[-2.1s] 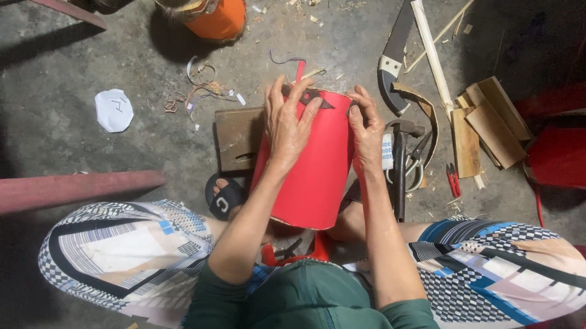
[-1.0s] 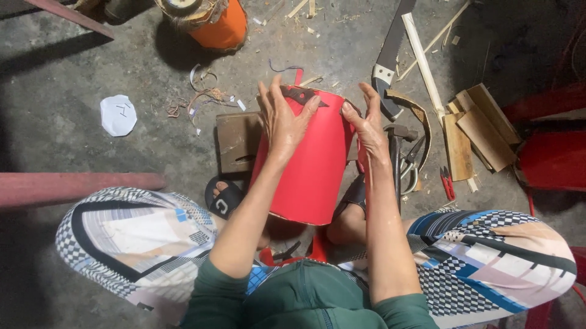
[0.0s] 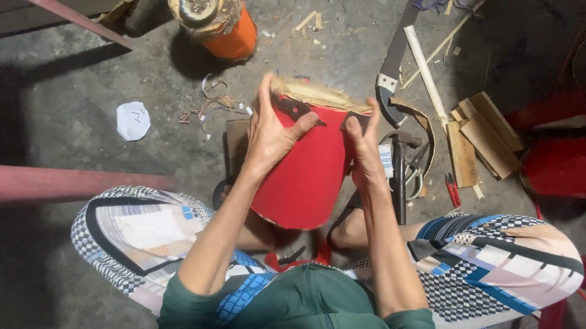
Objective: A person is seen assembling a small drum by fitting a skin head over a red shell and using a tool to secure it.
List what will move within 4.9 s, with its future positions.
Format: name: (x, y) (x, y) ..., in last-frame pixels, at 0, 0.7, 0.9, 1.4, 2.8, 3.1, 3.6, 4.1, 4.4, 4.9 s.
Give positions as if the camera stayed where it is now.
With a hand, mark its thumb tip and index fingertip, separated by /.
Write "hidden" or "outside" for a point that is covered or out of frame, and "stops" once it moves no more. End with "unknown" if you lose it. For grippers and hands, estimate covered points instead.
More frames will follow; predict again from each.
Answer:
red drum with skin head and leather band: (307, 151) (310, 116) (310, 124) (310, 139) stops
left hand: (323, 112)/(270, 70) (308, 183)/(240, 111) (311, 195)/(243, 118) (305, 205)/(244, 150) (278, 185)/(254, 167) (279, 185)/(256, 170) (279, 184)/(269, 185) (274, 183)/(249, 166) (276, 183)/(256, 165) (272, 190)/(253, 165)
right hand: (342, 113)/(373, 95) (317, 177)/(379, 98) (322, 188)/(377, 108) (352, 183)/(376, 129) (357, 155)/(366, 142) (362, 157)/(375, 140) (352, 174)/(371, 154) (336, 198)/(367, 155) (328, 194)/(366, 153) (327, 194)/(333, 173)

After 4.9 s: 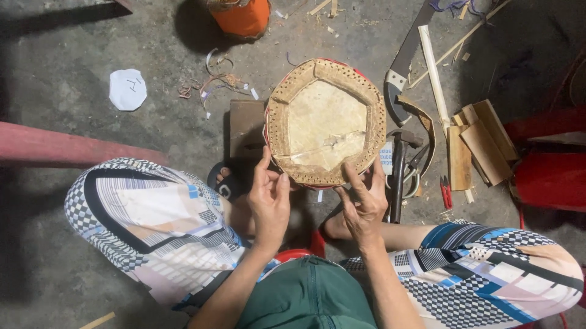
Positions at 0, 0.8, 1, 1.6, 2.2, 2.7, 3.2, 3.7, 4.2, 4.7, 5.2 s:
left hand: (281, 176)/(264, 148) (291, 184)/(263, 145) (290, 183)/(263, 145) (294, 186)/(266, 148) (299, 184)/(269, 144) (298, 185)/(268, 148) (296, 185)/(269, 149) (293, 188)/(270, 154) (293, 185)/(271, 152) stops
right hand: (335, 185)/(346, 165) (338, 185)/(348, 165) (337, 185)/(349, 163) (337, 184)/(373, 150) (337, 184)/(395, 144) (335, 184)/(383, 148) (374, 169)/(375, 162) (361, 172)/(377, 141) (369, 173)/(381, 146) (366, 174)/(380, 148) (358, 168)/(382, 145)

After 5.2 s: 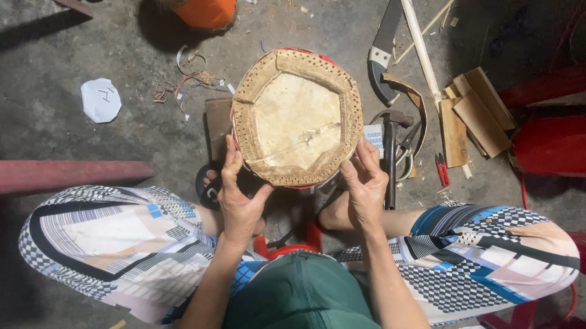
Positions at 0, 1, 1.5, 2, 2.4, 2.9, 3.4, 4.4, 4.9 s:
red drum with skin head and leather band: (297, 119) (299, 108) (290, 95) (288, 67) (290, 58) (329, 86) (332, 86) (300, 86) (289, 78)
left hand: (274, 182)/(242, 151) (278, 173)/(255, 138) (274, 152)/(247, 114) (277, 108)/(247, 62) (277, 98)/(247, 52) (347, 129)/(337, 80) (358, 125)/(352, 74) (258, 136)/(234, 97) (271, 150)/(239, 120)
right hand: (337, 161)/(360, 135) (326, 174)/(345, 138) (314, 154)/(331, 119) (316, 108)/(315, 74) (314, 97)/(317, 66) (381, 135)/(385, 101) (388, 135)/(393, 102) (300, 151)/(306, 126) (269, 141)/(280, 123)

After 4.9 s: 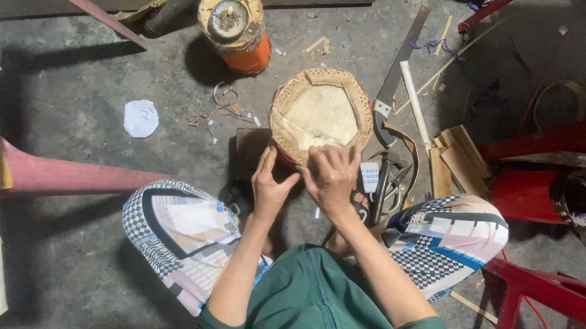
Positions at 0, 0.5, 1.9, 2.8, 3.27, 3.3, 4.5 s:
red drum with skin head and leather band: (320, 120) (314, 114) (312, 117) (310, 119) (307, 131) stops
left hand: (297, 175)/(276, 148) (290, 163)/(266, 139) (289, 163)/(284, 138) (286, 164)/(281, 140) (269, 165)/(273, 141) stops
right hand: (300, 167)/(310, 153) (290, 159)/(300, 144) (354, 109)/(358, 104) (370, 107)/(349, 102) (368, 138)/(351, 132) (368, 140)/(351, 133) (353, 140)/(353, 138)

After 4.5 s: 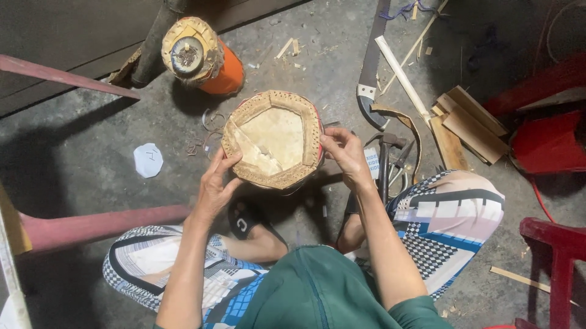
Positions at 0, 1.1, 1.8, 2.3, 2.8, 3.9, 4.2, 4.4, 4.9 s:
left hand: (244, 181)/(241, 156) (245, 179)/(241, 154) (242, 180)/(240, 154) (244, 180)/(241, 154) (244, 181)/(240, 155) (244, 184)/(243, 155) (258, 191)/(244, 155) (259, 187)/(245, 153) (258, 186)/(244, 155)
right hand: (317, 135)/(324, 131) (327, 139)/(327, 133) (314, 141)/(321, 135) (320, 140)/(325, 135) (325, 141)/(327, 139) (294, 190)/(331, 129) (290, 189)/(332, 132) (289, 189)/(331, 132) (307, 180)/(333, 132)

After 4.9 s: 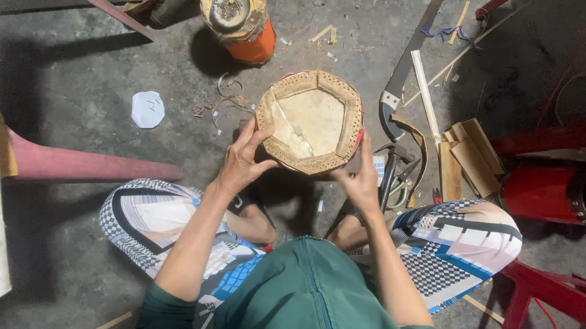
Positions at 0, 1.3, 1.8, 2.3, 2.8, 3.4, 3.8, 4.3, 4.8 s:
red drum with skin head and leather band: (309, 122) (307, 123) (309, 124) (310, 123) (310, 123) (307, 122) (304, 124) (317, 161) (317, 169)
left hand: (276, 165)/(273, 130) (278, 166)/(275, 128) (278, 167)/(274, 129) (280, 167)/(246, 109) (282, 166)/(253, 117) (279, 167)/(251, 120) (276, 159)/(245, 112) (265, 146)/(257, 115) (266, 146)/(260, 121)
right hand: (328, 172)/(367, 131) (316, 83)/(329, 77) (417, 96)/(402, 92) (377, 114)/(361, 95) (375, 113)/(361, 95) (373, 117)/(359, 102) (366, 118)/(352, 107) (363, 143)/(366, 111) (351, 154)/(366, 116)

